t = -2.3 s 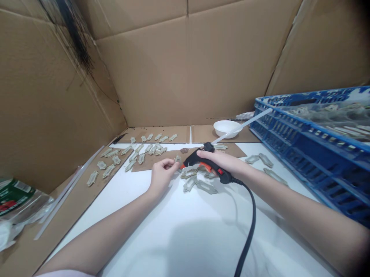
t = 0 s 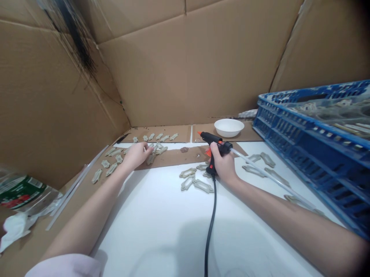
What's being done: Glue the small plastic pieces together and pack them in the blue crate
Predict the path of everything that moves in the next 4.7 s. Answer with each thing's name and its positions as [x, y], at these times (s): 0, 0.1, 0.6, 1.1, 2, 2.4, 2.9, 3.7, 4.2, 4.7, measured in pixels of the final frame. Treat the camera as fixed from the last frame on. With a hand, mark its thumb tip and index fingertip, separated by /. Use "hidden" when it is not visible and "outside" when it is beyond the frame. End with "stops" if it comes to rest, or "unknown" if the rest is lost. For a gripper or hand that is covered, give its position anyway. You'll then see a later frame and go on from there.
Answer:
black and orange hot glue gun: [215, 143] [215, 143] [214, 143] [212, 144] [208, 154] [196, 174] [191, 173] [189, 173] [189, 175] [189, 177]
small translucent plastic piece: [187, 173] [187, 173] [187, 173] [187, 173] [182, 169] [166, 159] stops
left hand: [154, 149]/[148, 153] [156, 155]/[152, 158] [178, 165]/[178, 169] [184, 171]/[186, 173] [179, 169]/[181, 170] [166, 157]/[166, 156] [168, 160]/[167, 156] [170, 163]/[168, 151] stops
right hand: [213, 144]/[208, 152] [213, 144]/[208, 152] [213, 145]/[207, 153] [209, 149]/[206, 154] [203, 160]/[207, 163] [195, 180]/[195, 173] [192, 179]/[195, 175] [191, 180]/[194, 175] [192, 179]/[198, 178] [193, 180]/[200, 179]

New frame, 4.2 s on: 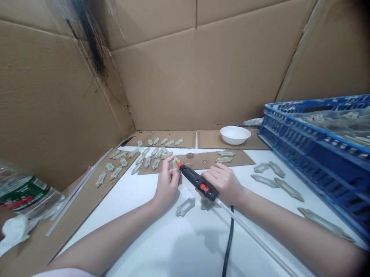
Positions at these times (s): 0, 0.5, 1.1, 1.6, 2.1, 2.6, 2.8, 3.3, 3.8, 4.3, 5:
black and orange hot glue gun: [198, 182] [198, 183] [199, 183] [199, 183] [199, 182] [202, 167] [208, 157] [208, 162] stops
small translucent plastic piece: [176, 165] [176, 165] [176, 164] [176, 164] [176, 164] [175, 163] [170, 160] [165, 159] [178, 166] [182, 168] [184, 169]
left hand: [179, 168]/[177, 157] [179, 168]/[177, 157] [179, 168]/[177, 156] [179, 168]/[177, 156] [178, 168]/[177, 156] [177, 167]/[174, 154] [171, 163]/[167, 154] [166, 159]/[166, 163] [179, 167]/[178, 169] [183, 171]/[180, 171] [185, 172]/[182, 173]
right hand: [201, 186]/[207, 185] [202, 187]/[209, 187] [201, 187]/[207, 185] [200, 187]/[206, 185] [201, 186]/[207, 185] [199, 173]/[207, 176] [204, 155]/[207, 168] [204, 156]/[201, 168] [204, 157]/[209, 176] stops

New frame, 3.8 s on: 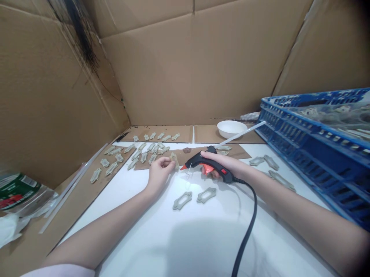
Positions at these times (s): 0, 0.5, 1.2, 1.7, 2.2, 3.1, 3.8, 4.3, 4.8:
black and orange hot glue gun: [205, 158] [205, 158] [204, 158] [204, 158] [209, 149] [227, 139] [223, 140] [218, 147] [198, 180]
small translucent plastic piece: [175, 161] [178, 163] [180, 163] [180, 163] [176, 159] [175, 142] [182, 139] stops
small translucent plastic piece: [183, 201] [183, 201] [183, 201] [183, 201] [183, 201] [183, 201] [183, 201] [185, 184] [171, 167]
left hand: [175, 162]/[174, 163] [179, 165]/[177, 166] [181, 167]/[179, 167] [181, 166]/[178, 167] [176, 162]/[174, 162] [178, 146]/[176, 146] [192, 191]/[186, 186] [181, 187]/[185, 185] [174, 167]/[170, 168]
right hand: [200, 151]/[205, 170] [200, 152]/[208, 168] [200, 153]/[207, 169] [200, 154]/[207, 169] [209, 142]/[204, 157] [225, 141]/[216, 148] [221, 142]/[212, 148] [214, 153]/[213, 157] [200, 188]/[198, 175]

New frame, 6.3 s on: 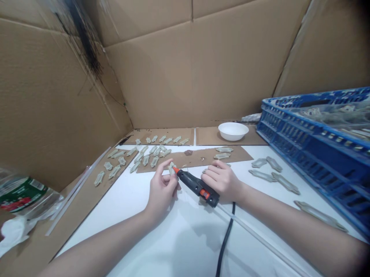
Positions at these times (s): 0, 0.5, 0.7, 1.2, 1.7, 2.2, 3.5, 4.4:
black and orange hot glue gun: [197, 187] [197, 188] [198, 188] [197, 181] [201, 166] [199, 167] [198, 167] [213, 154]
small translucent plastic piece: [172, 169] [172, 170] [172, 169] [172, 169] [161, 162] [166, 164] [171, 166] [169, 165]
left hand: [178, 173]/[172, 161] [178, 174]/[173, 161] [178, 174]/[173, 160] [177, 173]/[172, 159] [164, 164]/[160, 160] [169, 165]/[167, 166] [174, 169]/[172, 171] [171, 165]/[169, 169]
right hand: [201, 189]/[207, 186] [200, 189]/[208, 186] [200, 189]/[207, 186] [199, 185]/[206, 183] [198, 168]/[205, 177] [198, 165]/[198, 179] [195, 166]/[205, 181] [211, 155]/[208, 164]

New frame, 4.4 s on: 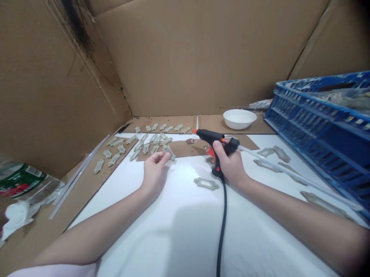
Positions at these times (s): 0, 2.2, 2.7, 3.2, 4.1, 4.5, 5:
black and orange hot glue gun: [217, 142] [220, 136] [224, 135] [209, 137] [195, 165] stops
small translucent plastic piece: [169, 153] [175, 138] stops
small translucent plastic piece: [206, 184] [206, 184] [206, 184] [206, 182] [170, 152] stops
right hand: [215, 143]/[210, 153] [218, 141]/[214, 151] [222, 136]/[214, 146] [209, 140]/[207, 148] [196, 170]/[200, 166] stops

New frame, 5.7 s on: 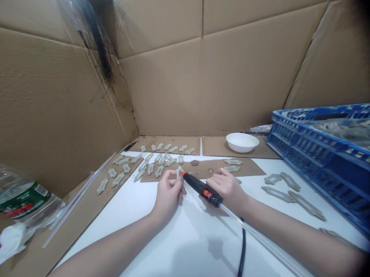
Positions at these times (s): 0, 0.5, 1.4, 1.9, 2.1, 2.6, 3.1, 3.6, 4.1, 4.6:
black and orange hot glue gun: [202, 189] [203, 190] [203, 189] [201, 187] [201, 184] [206, 174] stops
small translucent plastic piece: [180, 175] [180, 175] [180, 174] [173, 170] [163, 167] [173, 169] stops
left hand: [183, 175]/[180, 178] [182, 175]/[181, 178] [182, 175]/[180, 177] [175, 172]/[174, 175] [166, 168]/[169, 173] [176, 171]/[173, 179] stops
right hand: [203, 194]/[213, 194] [203, 193]/[212, 194] [202, 194]/[213, 193] [203, 193]/[211, 192] [202, 190]/[210, 193] [204, 173]/[210, 186] [204, 173]/[210, 188] [204, 174]/[210, 188] stops

